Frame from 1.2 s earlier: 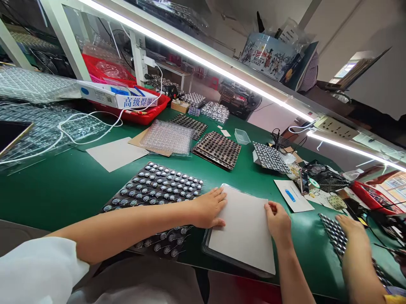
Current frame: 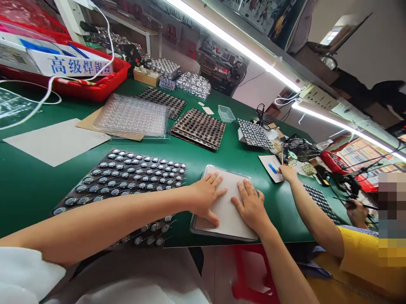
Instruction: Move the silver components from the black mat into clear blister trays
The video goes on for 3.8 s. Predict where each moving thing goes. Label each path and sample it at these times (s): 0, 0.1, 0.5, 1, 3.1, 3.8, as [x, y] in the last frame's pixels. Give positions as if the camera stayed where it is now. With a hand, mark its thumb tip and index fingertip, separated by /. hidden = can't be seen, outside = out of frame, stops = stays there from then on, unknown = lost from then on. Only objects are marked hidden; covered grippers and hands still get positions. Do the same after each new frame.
left hand: [219, 227]/[228, 188] [219, 226]/[229, 191] [219, 228]/[228, 191] [220, 231]/[230, 191] [85, 139]/[92, 135] [93, 144]/[101, 147]
right hand: [235, 199]/[239, 183] [235, 207]/[239, 186] [238, 222]/[240, 194] [247, 233]/[245, 198] [205, 195]/[202, 182] [170, 177]/[167, 176]

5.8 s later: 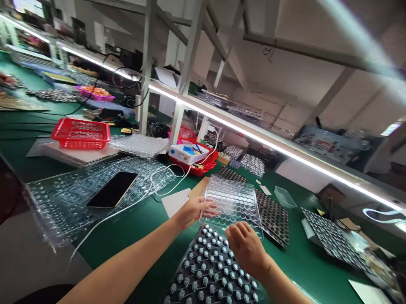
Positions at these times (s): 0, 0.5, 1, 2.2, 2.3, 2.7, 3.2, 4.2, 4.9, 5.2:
clear blister tray: [232, 205] outside outside outside outside outside stops
left hand: [214, 201]/[214, 202] outside/[285, 274] outside outside outside outside [213, 231]/[215, 228] [211, 222]/[209, 221] stops
right hand: [228, 237]/[223, 233] outside outside outside outside outside [291, 301]/[283, 290] [210, 230]/[212, 231] stops

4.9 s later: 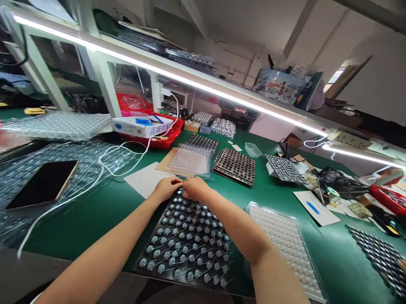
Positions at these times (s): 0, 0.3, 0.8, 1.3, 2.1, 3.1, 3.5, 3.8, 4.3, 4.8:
round silver component: [182, 187] [184, 187] [190, 181] [302, 219] [296, 219] [288, 218] stops
round silver component: [179, 186] [180, 186] [179, 179] [243, 194] [289, 219] [287, 215] [287, 217] stops
left hand: [184, 184]/[183, 184] [183, 184]/[184, 184] [182, 180]/[179, 179] [249, 197]/[243, 194] [293, 221]/[291, 219] [293, 216]/[287, 215] [291, 218]/[289, 218] [289, 220]/[286, 219] [290, 212]/[283, 207] [190, 189]/[191, 186]
right hand: [185, 192]/[185, 189] [186, 191]/[185, 188] [196, 191]/[189, 184] [310, 221]/[305, 219] [307, 217]/[300, 215] [295, 224]/[294, 228] [299, 230]/[290, 224] [299, 230]/[290, 225] [314, 232]/[304, 222] [240, 209]/[234, 209]

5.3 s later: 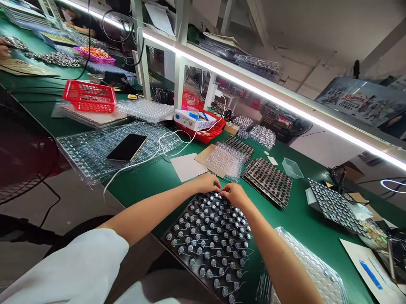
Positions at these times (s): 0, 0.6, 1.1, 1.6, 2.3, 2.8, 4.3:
round silver component: [222, 193] [241, 198] [351, 298] [337, 284] stops
round silver component: [218, 190] [224, 180] [309, 251] [328, 270] [331, 276] [332, 278] hidden
left hand: [219, 191]/[219, 189] [226, 182]/[224, 182] [311, 254]/[308, 253] [334, 276]/[327, 269] [336, 277]/[332, 274] [336, 277]/[334, 277] [230, 200]/[231, 198]
right hand: [221, 193]/[222, 193] [243, 200]/[243, 198] outside/[350, 292] [344, 289]/[339, 291] [343, 295]/[330, 283] [346, 298]/[332, 284] [236, 201]/[235, 201]

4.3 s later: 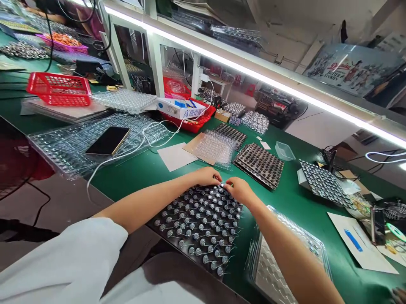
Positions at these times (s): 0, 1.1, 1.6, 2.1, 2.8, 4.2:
round silver component: [225, 186] [318, 253] [312, 244] [320, 258] stops
round silver component: [221, 184] [299, 232] [327, 252] [329, 258] [326, 261] hidden
left hand: [219, 185]/[221, 183] [295, 231]/[291, 226] [321, 252]/[312, 247] [323, 256]/[316, 251] [319, 257]/[315, 258] [230, 191]/[229, 189]
right hand: [225, 186]/[225, 186] [334, 265]/[324, 264] [324, 258]/[315, 251] [329, 265]/[326, 263] [340, 280]/[333, 271] [233, 193]/[233, 193]

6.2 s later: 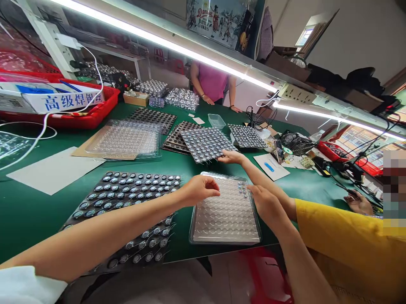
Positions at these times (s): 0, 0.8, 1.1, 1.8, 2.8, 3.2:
round silver component: [219, 193] [244, 195] hidden hidden hidden hidden
left hand: [221, 195]/[218, 194] [243, 195]/[243, 197] [244, 198]/[243, 191] [120, 180]/[127, 179] [169, 179]/[171, 180] [169, 174]/[170, 177]
right hand: [254, 193]/[247, 188] [262, 217]/[258, 211] [259, 215]/[257, 208] [177, 181]/[176, 182] stops

